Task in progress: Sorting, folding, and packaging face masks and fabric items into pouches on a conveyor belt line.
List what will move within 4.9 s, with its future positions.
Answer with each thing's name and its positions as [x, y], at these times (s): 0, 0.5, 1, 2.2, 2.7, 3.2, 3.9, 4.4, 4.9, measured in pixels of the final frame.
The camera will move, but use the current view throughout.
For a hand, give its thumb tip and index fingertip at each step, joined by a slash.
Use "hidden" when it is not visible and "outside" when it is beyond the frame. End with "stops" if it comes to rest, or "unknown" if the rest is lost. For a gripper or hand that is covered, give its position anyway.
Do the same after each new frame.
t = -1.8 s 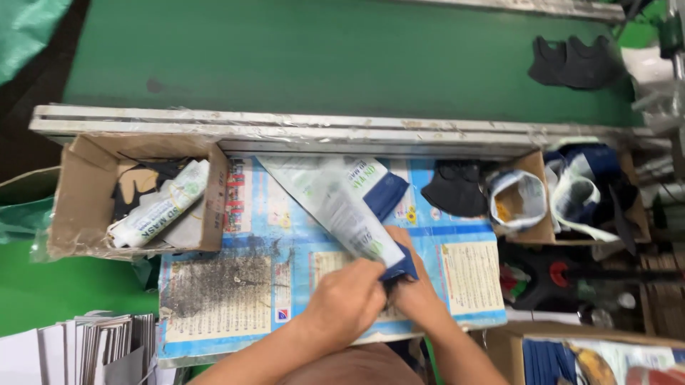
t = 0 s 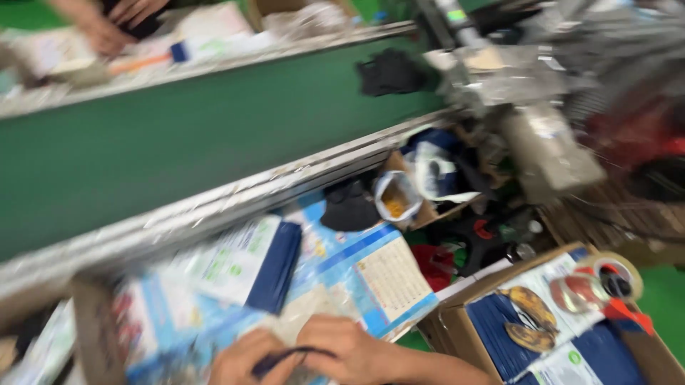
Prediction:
white and blue mask pouch: [291, 367] [270, 347] [248, 327] outside hidden hidden hidden hidden hidden
stack of black face masks: [391, 73] [391, 73] [391, 73] [391, 73] [391, 73] [300, 73] [252, 351] [283, 353] outside

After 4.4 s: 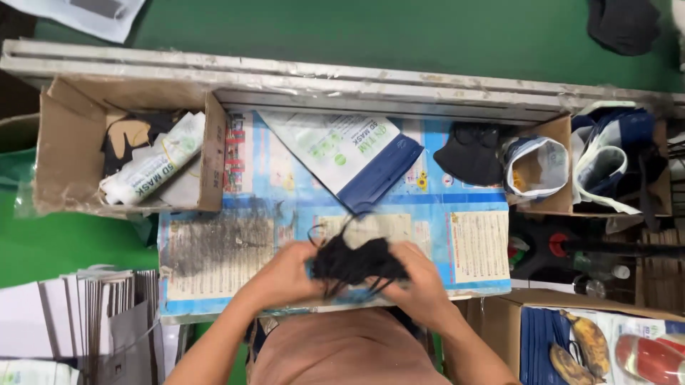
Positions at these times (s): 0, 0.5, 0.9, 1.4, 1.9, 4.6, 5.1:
stack of black face masks: [356, 262] [372, 306] [443, 212] [421, 227] [413, 228] hidden hidden
white and blue mask pouch: [345, 157] [345, 157] [346, 149] [338, 155] [346, 162] [367, 244] [371, 247]
left hand: [339, 287]/[339, 264] [348, 298]/[373, 273] [362, 186]/[362, 165] [354, 182]/[355, 173] [364, 213]/[360, 213] [371, 245]/[363, 237] [370, 246]/[369, 245]
right hand: [371, 282]/[383, 250] [365, 284]/[362, 252] [418, 220]/[407, 213] [394, 234]/[394, 218] [383, 228]/[386, 212] unknown

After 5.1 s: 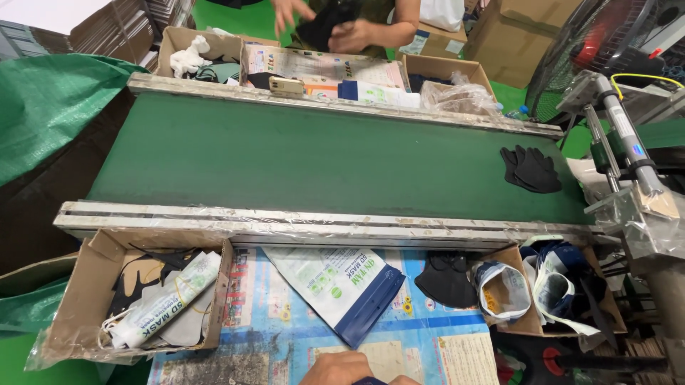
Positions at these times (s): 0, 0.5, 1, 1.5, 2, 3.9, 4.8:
white and blue mask pouch: [369, 382] [362, 373] [286, 251] [151, 106] [151, 106] hidden hidden
stack of black face masks: [531, 169] [531, 169] [531, 169] [531, 169] [531, 169] [478, 154] [316, 377]
left hand: [370, 380]/[368, 379] [354, 361]/[347, 357] [256, 250]/[250, 245] [301, 318]/[300, 316] [298, 330]/[294, 327] [287, 339]/[280, 338] [306, 376]/[308, 356]

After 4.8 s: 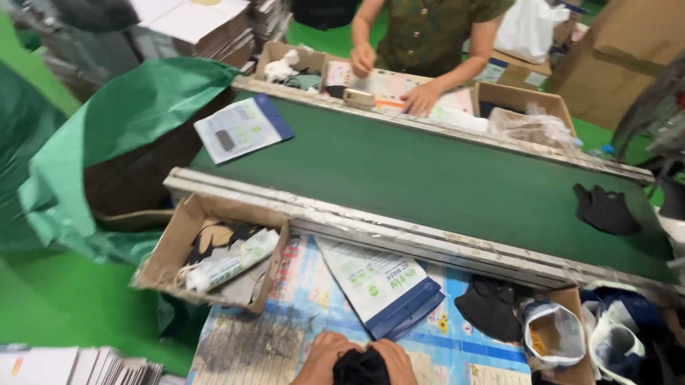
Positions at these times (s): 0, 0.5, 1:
stack of black face masks: [361, 367] outside outside
left hand: [350, 368]/[355, 351] [364, 364]/[363, 353] outside

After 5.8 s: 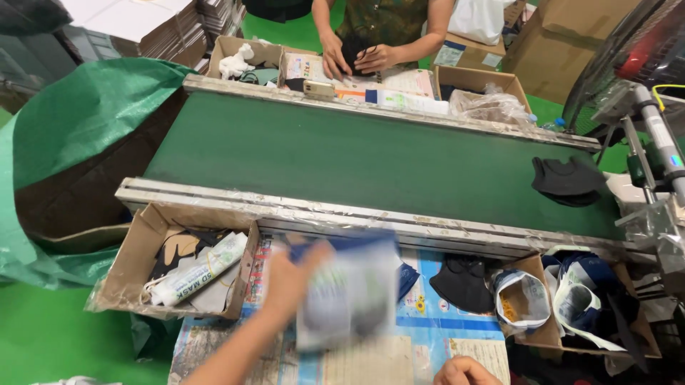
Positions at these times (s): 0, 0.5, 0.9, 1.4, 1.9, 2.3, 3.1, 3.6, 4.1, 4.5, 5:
white and blue mask pouch: [345, 291] [216, 140] [216, 140] [216, 140] [216, 140] [216, 140] hidden hidden hidden hidden hidden
stack of black face masks: [567, 180] [567, 180] [567, 180] [567, 180] [567, 180] [567, 180] [567, 180] [493, 164] [351, 339] [366, 364] [374, 365]
left hand: [325, 251]/[307, 250] [333, 302]/[335, 299] [319, 312]/[317, 310] [321, 319]/[318, 315] [320, 322]/[318, 318] [316, 323]/[311, 319] [312, 322]/[309, 319] [317, 320]/[314, 317] [346, 356]/[337, 333] [355, 376]/[357, 337] outside
right hand: [449, 365]/[445, 373] [421, 354]/[422, 348] [413, 211]/[428, 185] [413, 199]/[432, 178] [414, 199]/[432, 179] [414, 200]/[431, 180] [415, 203]/[432, 171] [487, 184]/[493, 165] [356, 369]/[355, 324] outside/[374, 367] outside/[388, 365]

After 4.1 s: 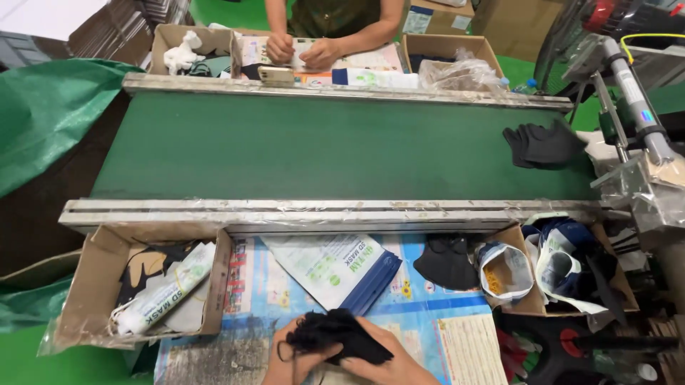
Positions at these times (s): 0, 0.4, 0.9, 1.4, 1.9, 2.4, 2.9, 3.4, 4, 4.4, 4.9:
stack of black face masks: [337, 336] [355, 361] [362, 354] outside [380, 381] [427, 312] [400, 303] [407, 336] hidden hidden hidden
white and blue mask pouch: [337, 269] [337, 269] [337, 269] [337, 269] [337, 269] [336, 271] [332, 271] [340, 302] [363, 371] outside outside
left hand: [336, 350]/[326, 327] [345, 371]/[346, 331] outside/[346, 380] outside/[376, 379] [359, 367]/[371, 347] [359, 300]/[356, 293] [360, 315]/[357, 308] [371, 347]/[364, 342] outside/[401, 379] outside outside
right hand: [344, 365]/[340, 319] outside/[367, 356] outside/[378, 355] outside/[372, 359] outside/[375, 344] [405, 322]/[401, 310] [381, 319]/[380, 308] [387, 345]/[388, 328] outside/[387, 359] outside outside/[407, 376]

